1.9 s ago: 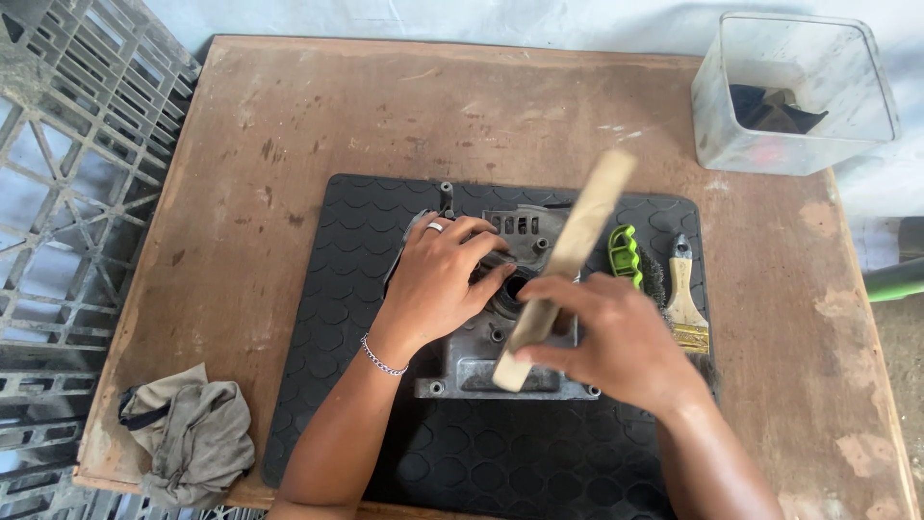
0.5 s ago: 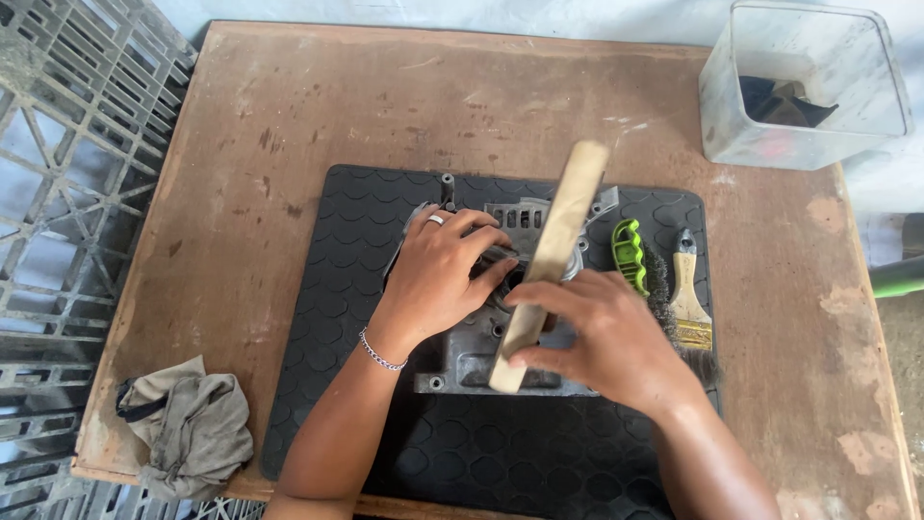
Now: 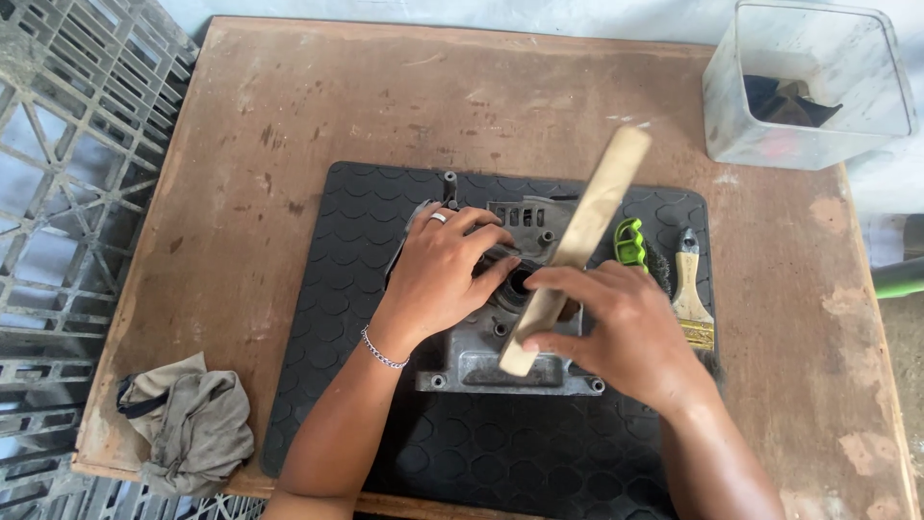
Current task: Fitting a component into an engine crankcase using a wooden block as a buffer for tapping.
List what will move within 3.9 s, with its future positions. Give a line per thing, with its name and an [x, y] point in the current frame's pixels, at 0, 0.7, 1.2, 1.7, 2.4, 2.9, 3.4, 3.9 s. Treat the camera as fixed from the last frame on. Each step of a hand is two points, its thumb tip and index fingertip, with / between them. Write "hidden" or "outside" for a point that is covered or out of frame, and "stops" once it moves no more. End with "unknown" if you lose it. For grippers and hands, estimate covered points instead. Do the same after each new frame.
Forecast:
long wooden block: [575, 250] [579, 248] [598, 241] [612, 231] [562, 260] [591, 246] [594, 245] [618, 222]
left hand: [507, 261]/[507, 242] [507, 262]/[509, 243] [515, 277]/[517, 260] [519, 315]/[511, 288] [520, 300]/[527, 258] [516, 277]/[517, 254] stops
right hand: [530, 345]/[527, 282] [531, 344]/[531, 282] [555, 341]/[549, 271] [562, 333]/[561, 262] [531, 359]/[519, 293] [561, 353]/[548, 285] [552, 355]/[545, 289] [549, 327]/[559, 265]

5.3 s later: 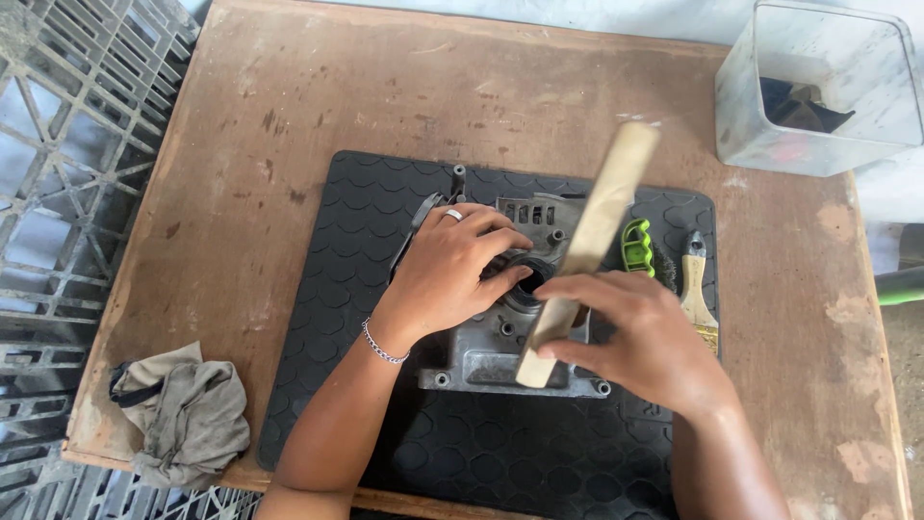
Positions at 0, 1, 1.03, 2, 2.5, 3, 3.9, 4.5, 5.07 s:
long wooden block: [588, 254] [564, 256] [566, 256] [577, 255] [600, 254] [608, 253] [573, 254] [603, 250] [586, 255]
right hand: [546, 359]/[541, 297] [522, 361]/[526, 300] [527, 360]/[528, 299] [540, 354]/[535, 295] [560, 353]/[555, 295] [566, 352]/[565, 294] [529, 359]/[529, 299] [560, 353]/[556, 295] [542, 358]/[541, 300]

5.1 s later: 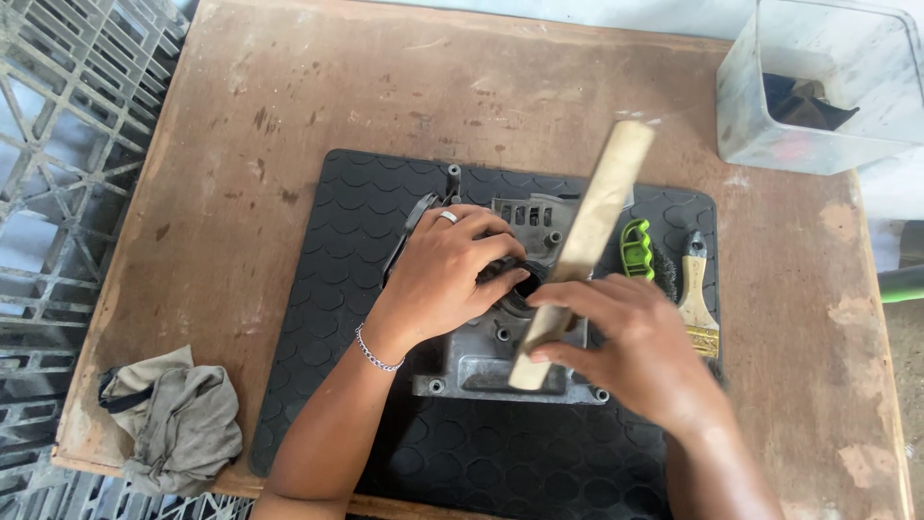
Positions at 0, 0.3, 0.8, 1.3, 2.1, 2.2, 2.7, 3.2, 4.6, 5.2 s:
long wooden block: [580, 256] [597, 255] [577, 259] [565, 258] [564, 258] [586, 254] [602, 251] [586, 254] [569, 270] [621, 235]
right hand: [535, 360]/[534, 301] [552, 358]/[553, 298] [535, 359]/[529, 303] [518, 364]/[522, 303] [519, 361]/[523, 299] [548, 356]/[541, 298] [559, 356]/[558, 295] [542, 352]/[538, 295] [533, 372]/[530, 307] [566, 330]/[569, 266]

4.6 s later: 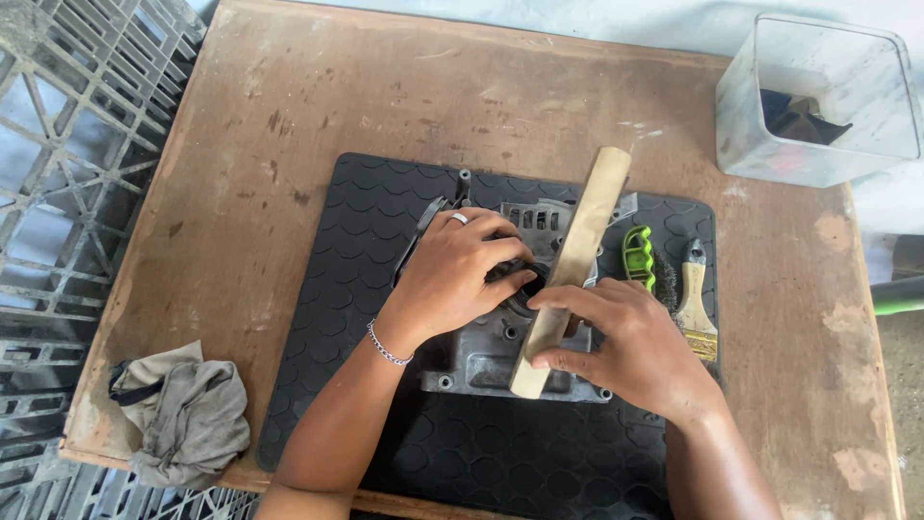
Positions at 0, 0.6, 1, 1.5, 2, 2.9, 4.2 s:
long wooden block: [572, 272] [623, 238] [614, 256] [580, 273] [631, 227] [642, 218] [619, 237]
right hand: [536, 370]/[534, 307] [569, 329]/[572, 267] [571, 348]/[564, 289] [553, 370]/[544, 308] [567, 323]/[571, 267] [563, 321]/[579, 261] [554, 332]/[568, 267]

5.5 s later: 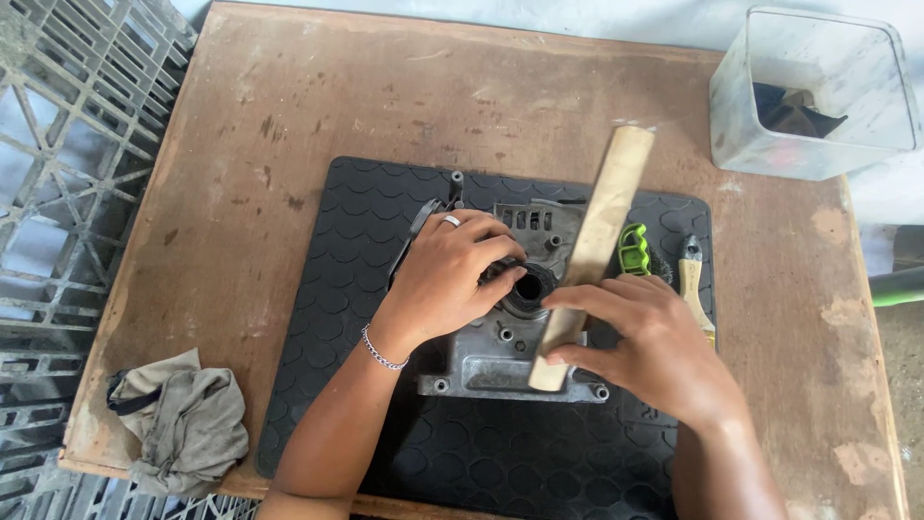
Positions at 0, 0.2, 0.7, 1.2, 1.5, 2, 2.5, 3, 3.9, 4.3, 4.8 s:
long wooden block: [591, 259] [560, 257] [576, 258] [601, 246] [564, 270] [586, 249] [566, 259] [560, 276] [600, 242] [600, 256] [623, 245]
left hand: [515, 272]/[515, 263] [515, 272]/[513, 263] [514, 272]/[512, 262] [514, 271]/[512, 261] [516, 274]/[512, 262] [515, 270]/[513, 261] [510, 273]/[513, 261] [515, 272]/[513, 260] [522, 279]/[516, 266] [527, 306]/[524, 263] [531, 299]/[522, 263]
right hand: [554, 363]/[549, 304] [523, 366]/[522, 304] [542, 365]/[538, 305] [549, 349]/[554, 293] [537, 374]/[529, 311] [542, 354]/[543, 291] [542, 363]/[530, 289] [525, 380]/[519, 298] [539, 364]/[551, 299] [532, 376]/[528, 299] [542, 352]/[553, 288]

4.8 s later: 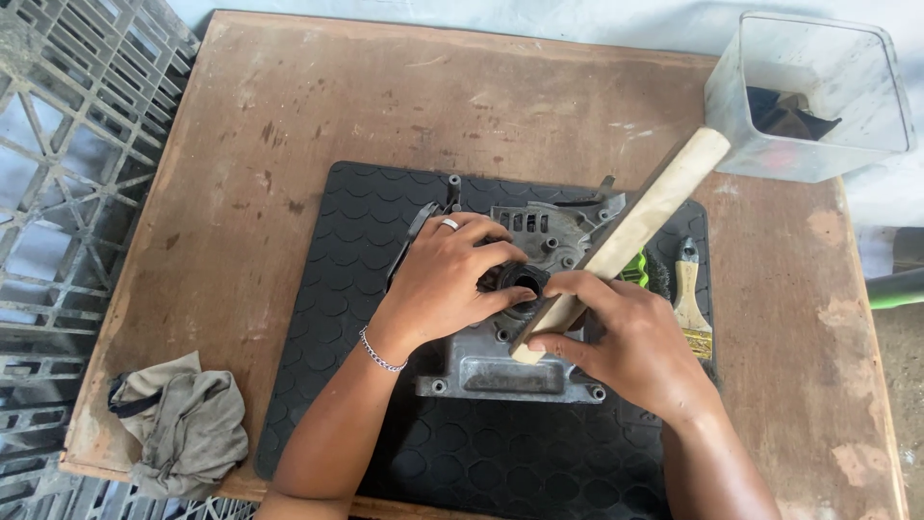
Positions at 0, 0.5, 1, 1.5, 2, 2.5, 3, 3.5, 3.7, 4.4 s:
long wooden block: [616, 246] [594, 260] [591, 262] [632, 245] [602, 255] [581, 266] [575, 266] [600, 249] [585, 262] [602, 244]
right hand: [538, 352]/[548, 289] [524, 366]/[529, 307] [525, 364]/[531, 301] [545, 344]/[558, 281] [527, 348]/[544, 288] [523, 371]/[531, 308] [519, 374]/[522, 307] [525, 350]/[540, 284] [521, 365]/[522, 301] [524, 348]/[542, 279]

